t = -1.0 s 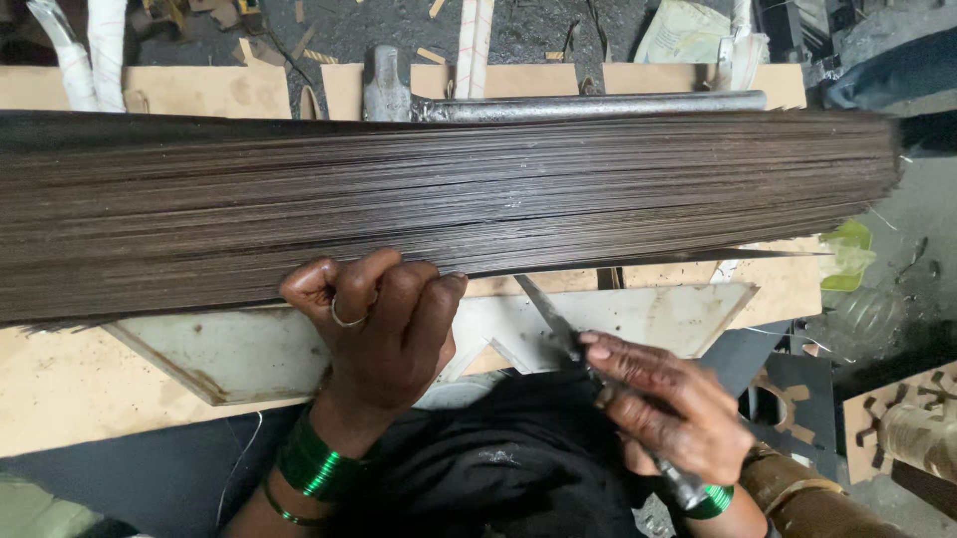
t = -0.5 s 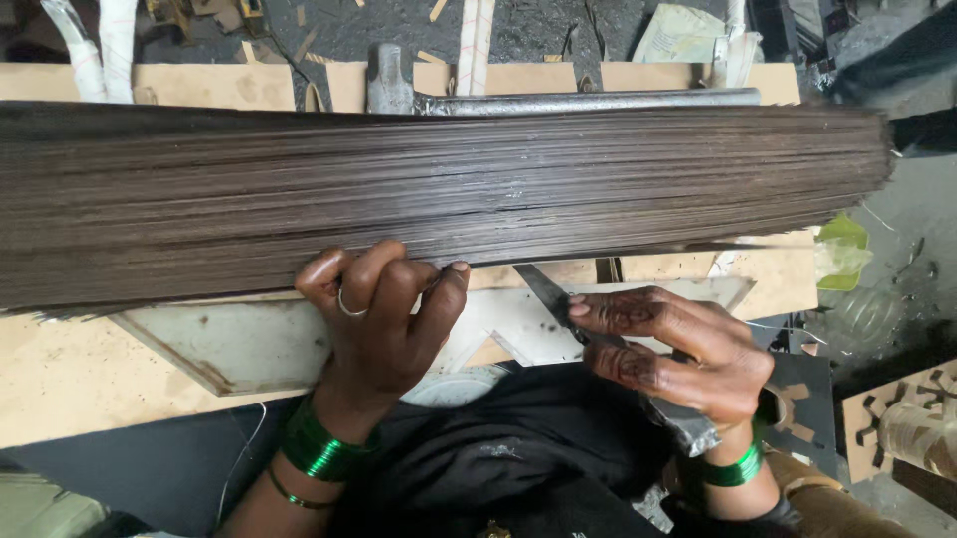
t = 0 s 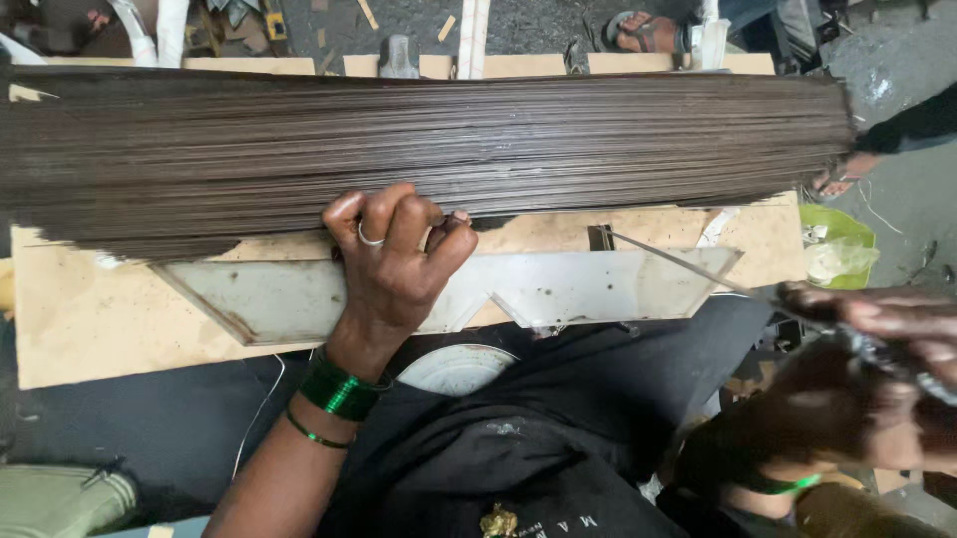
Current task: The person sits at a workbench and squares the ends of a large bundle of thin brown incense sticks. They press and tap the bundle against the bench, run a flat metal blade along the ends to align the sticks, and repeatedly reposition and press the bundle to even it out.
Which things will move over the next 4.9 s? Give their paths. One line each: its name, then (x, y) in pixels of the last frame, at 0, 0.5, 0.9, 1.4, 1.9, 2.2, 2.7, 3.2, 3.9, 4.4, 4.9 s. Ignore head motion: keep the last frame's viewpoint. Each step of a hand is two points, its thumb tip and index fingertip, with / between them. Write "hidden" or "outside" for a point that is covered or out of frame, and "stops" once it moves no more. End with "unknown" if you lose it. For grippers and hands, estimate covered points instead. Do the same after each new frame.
flat metal knife with dark taped handle: (808, 318) (625, 71) stops
thin notched metal strip with pointed ends: (486, 276) (486, 276) (486, 276) (486, 276) (486, 276) (486, 276) (486, 274) (440, 316) (519, 268) (523, 256) (468, 236)
left hand: (458, 219)/(460, 235) (258, 232)/(245, 223) (227, 227)/(217, 262) (262, 235)/(261, 256) (277, 245)/(273, 238) (447, 305)/(432, 255) (468, 322)/(447, 253) (381, 327)/(408, 293) (431, 287)/(467, 244) (501, 250)/(541, 215) (454, 238)/(470, 233)
right hand: (854, 331)/(862, 314) (617, 110)/(644, 52) (637, 214)/(632, 221) (650, 211)/(647, 229) (645, 206)/(636, 219) (580, 274)/(584, 246) (517, 323)/(526, 247) (597, 327)/(584, 274) (827, 208)/(833, 205) (832, 189)/(847, 198) (813, 201)/(813, 199)

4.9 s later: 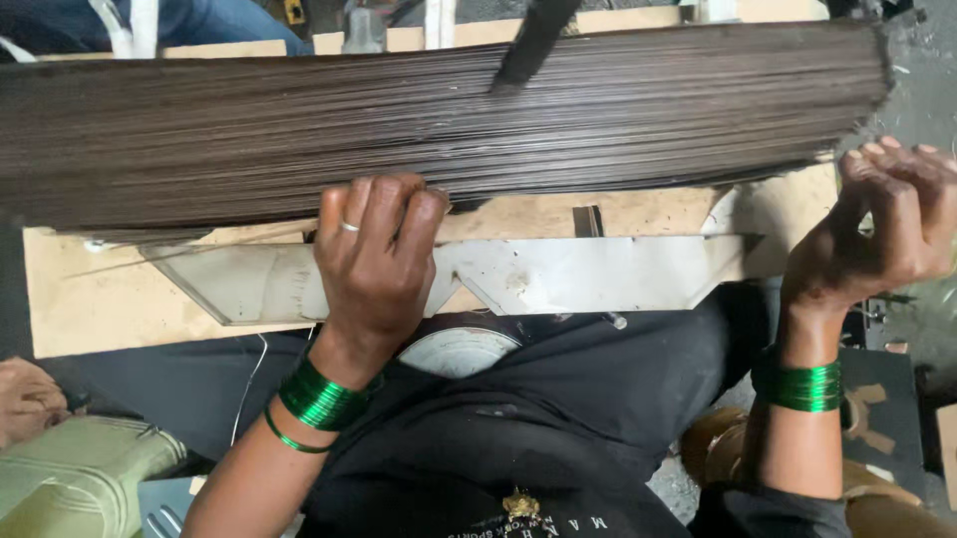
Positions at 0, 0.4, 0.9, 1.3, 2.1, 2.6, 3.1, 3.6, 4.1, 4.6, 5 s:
thin notched metal strip with pointed ends: (441, 212) (421, 227) (424, 285) (451, 267) (461, 243) (478, 265) (457, 248) (465, 257) (470, 257) (479, 222) (488, 207)
left hand: (414, 214)/(426, 208) (407, 257)/(410, 229) (348, 298)/(351, 289) (366, 300)/(375, 272) (431, 267)/(437, 244) (445, 306)/(454, 278) (424, 272)/(439, 246) (451, 280)/(463, 251) (455, 285)/(464, 253) (480, 231)/(484, 216) (470, 206)/(478, 204)
right hand: (844, 167)/(843, 165) (899, 208)/outside (717, 320)/(749, 285) (831, 191)/(832, 176) (844, 168)/(877, 147) (858, 188)/(872, 206) (882, 163)/(887, 170) (884, 148)/(897, 169) (895, 148)/(900, 165) (900, 149)/(899, 167) (882, 155)/(902, 155)

